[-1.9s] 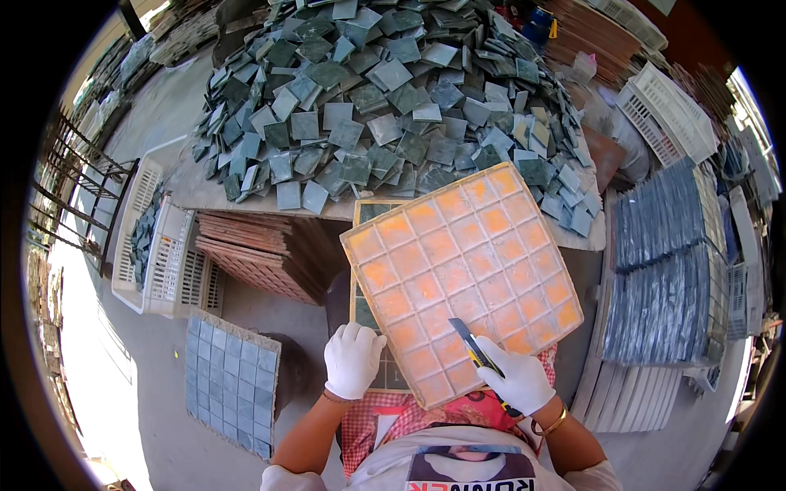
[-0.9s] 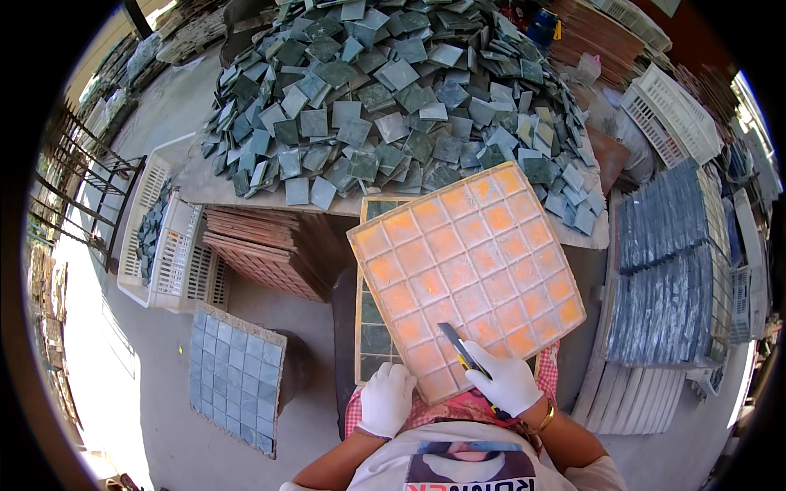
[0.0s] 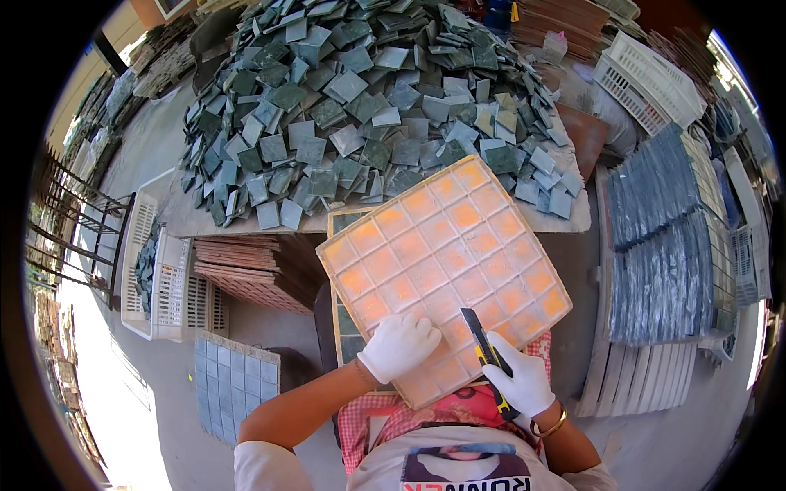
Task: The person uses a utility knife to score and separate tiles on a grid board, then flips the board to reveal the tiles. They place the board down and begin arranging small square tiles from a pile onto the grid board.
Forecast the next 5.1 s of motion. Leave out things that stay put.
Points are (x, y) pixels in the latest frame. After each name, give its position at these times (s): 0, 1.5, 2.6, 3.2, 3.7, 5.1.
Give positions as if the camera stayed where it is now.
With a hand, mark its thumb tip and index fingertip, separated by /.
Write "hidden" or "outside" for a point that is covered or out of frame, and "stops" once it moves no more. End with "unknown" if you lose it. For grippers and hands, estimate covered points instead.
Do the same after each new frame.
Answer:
yellow and black utility knife: (489, 360) (505, 366) (543, 313) (547, 321) (488, 231) (614, 266)
left hand: (422, 343)/(420, 340) (378, 353)/(378, 347) (377, 352)/(376, 349) (378, 351)/(375, 350) (387, 349)/(382, 346) (359, 349)/(360, 341)
right hand: (486, 368)/(492, 333) (502, 374)/(504, 340) (542, 322)/(548, 289) (555, 335)/(544, 306) (486, 237)/(480, 207) (623, 245)/(605, 235)

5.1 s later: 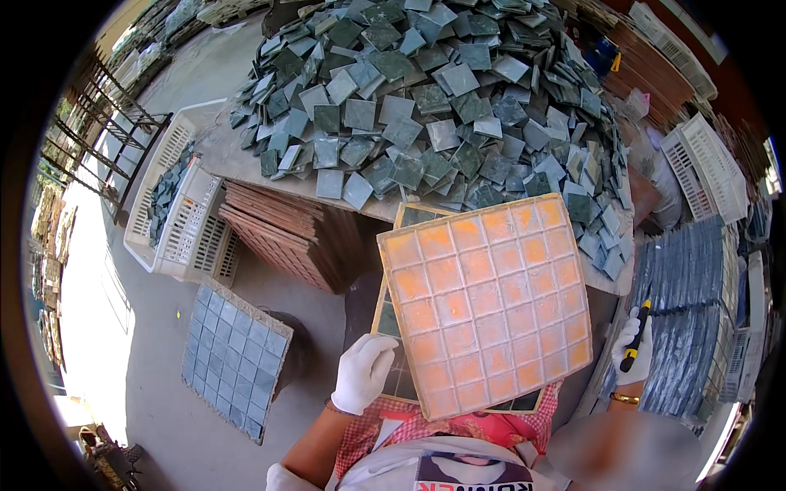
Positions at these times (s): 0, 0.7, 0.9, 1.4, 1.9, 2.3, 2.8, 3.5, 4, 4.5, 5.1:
yellow and black utility knife: (636, 335) (480, 382) (476, 365) (482, 354) (483, 357) (477, 343) (485, 381) (519, 383) (514, 384) (515, 385) (517, 411)
left hand: (391, 352)/(395, 344) (407, 362)/(409, 352) stops
right hand: (649, 318)/(637, 305) (494, 394)/(481, 366) (489, 374)/(470, 351) (495, 368)/(480, 339) (497, 368)/(478, 344) (491, 354)/(472, 331) (501, 390)/(481, 368) (530, 396)/(514, 373) (527, 394)/(510, 372) (528, 398)/(511, 376) (528, 415)/(506, 396)

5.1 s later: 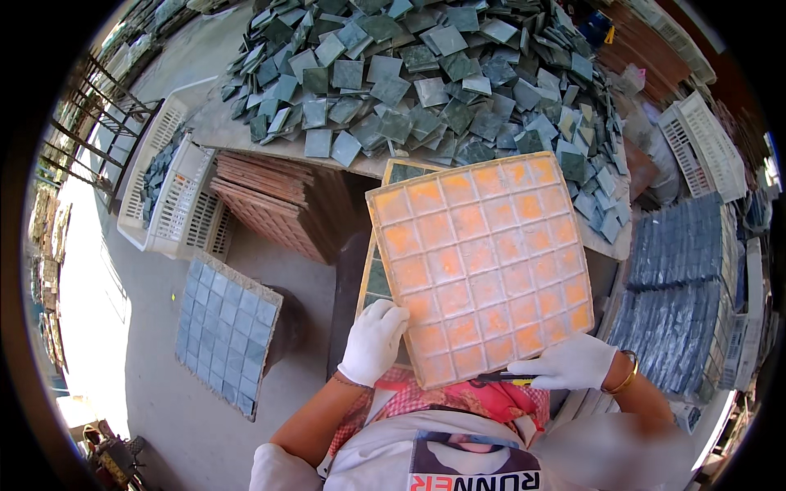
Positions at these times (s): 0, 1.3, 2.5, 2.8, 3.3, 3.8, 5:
yellow and black utility knife: (516, 378) (557, 346) (560, 245) (571, 223) (554, 250) (573, 211) (587, 255)
right hand: (527, 382)/(504, 362) (569, 352)/(557, 327) (558, 234)/(567, 208) (569, 217)/(573, 192) (553, 244)/(556, 219) (574, 217)/(576, 190) (586, 247)/(594, 224)

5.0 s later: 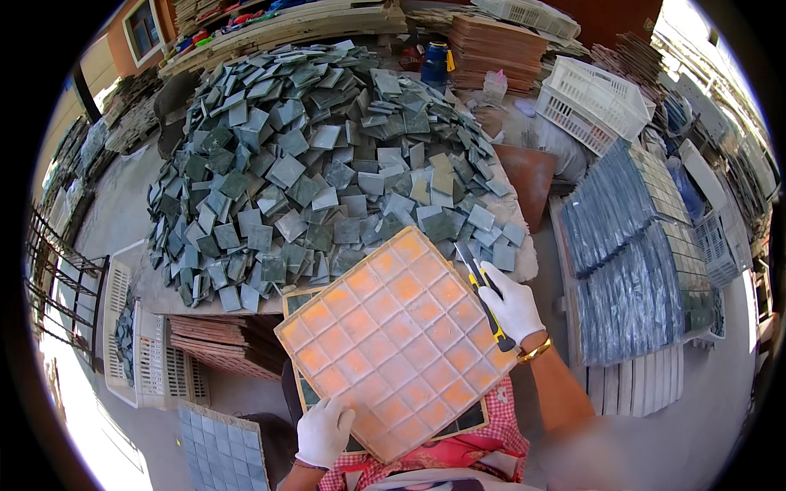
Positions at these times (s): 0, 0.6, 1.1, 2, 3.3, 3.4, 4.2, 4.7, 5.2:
yellow and black utility knife: (486, 296) (468, 320) (440, 305) (485, 342) (512, 372) (511, 374) (667, 327) (691, 311) (691, 311)
left hand: (350, 412)/(347, 408) (368, 409)/(366, 403) (373, 409)/(370, 402) (369, 410)/(368, 403) (401, 300)/(399, 298) (390, 306)/(389, 303) (279, 392)/(271, 383) (301, 415)/(299, 409) (361, 432)/(351, 430)
right hand: (481, 291)/(482, 264) (462, 318)/(460, 294) (439, 293)/(437, 268) (482, 340)/(481, 313) (507, 382)/(512, 351) (505, 384)/(510, 354) (677, 314)/(671, 307) (666, 303)/(679, 290) (482, 332)/(477, 328)

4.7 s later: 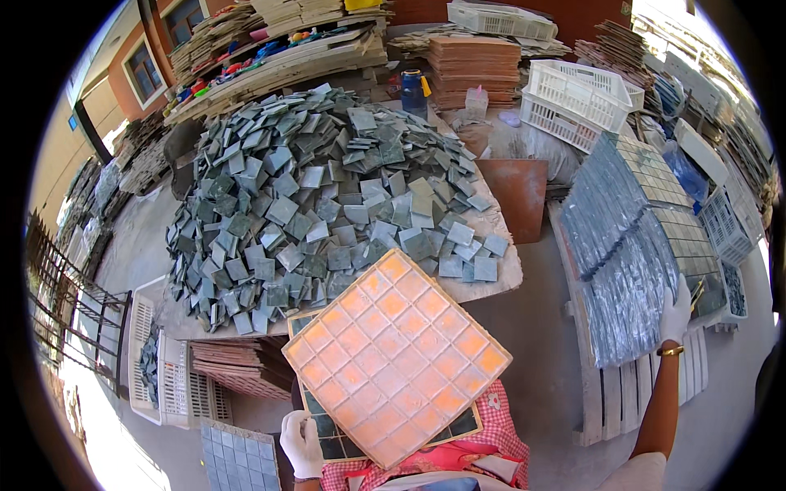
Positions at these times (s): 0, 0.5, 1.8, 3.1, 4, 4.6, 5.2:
orange plastic grid tray: (395, 360) (397, 358) (545, 376) hidden (558, 377) (549, 380) (548, 394)
left hand: (308, 421)/(307, 417) (365, 438)/(357, 437) (344, 439)/(346, 427) (293, 411)/(263, 397) (275, 420)/(247, 399) (353, 416)/(328, 388) (382, 452)/(378, 424)
right hand: (670, 291)/(682, 275) (475, 340)/(473, 337) (558, 415)/(559, 399) unknown

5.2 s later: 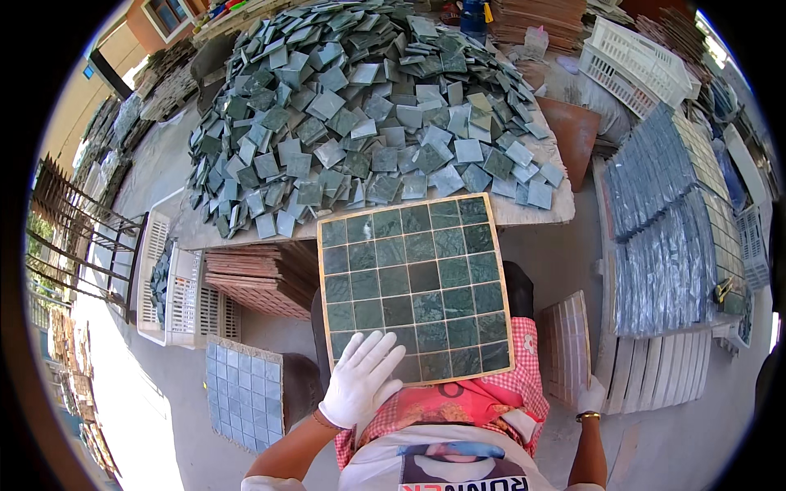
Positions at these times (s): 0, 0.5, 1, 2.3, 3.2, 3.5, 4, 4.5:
orange plastic grid tray: (566, 350) (549, 355) (578, 340) (650, 276) (522, 302) (532, 312) (541, 311) (546, 316)
left hand: (401, 384)/(402, 350) (496, 339)/(492, 291) (501, 369)/(510, 326) (526, 296)/(507, 243) (429, 371)/(434, 341) (442, 377)/(450, 356) (454, 374)/(462, 359) (455, 383)/(462, 373)
right hand: (585, 385)/(586, 373) (546, 400)/(552, 384) (575, 388)/(579, 377) (662, 397)/(673, 357) (590, 342)/(635, 303) (476, 409)/(477, 367) (467, 368)/(484, 313) (450, 393)/(451, 348)

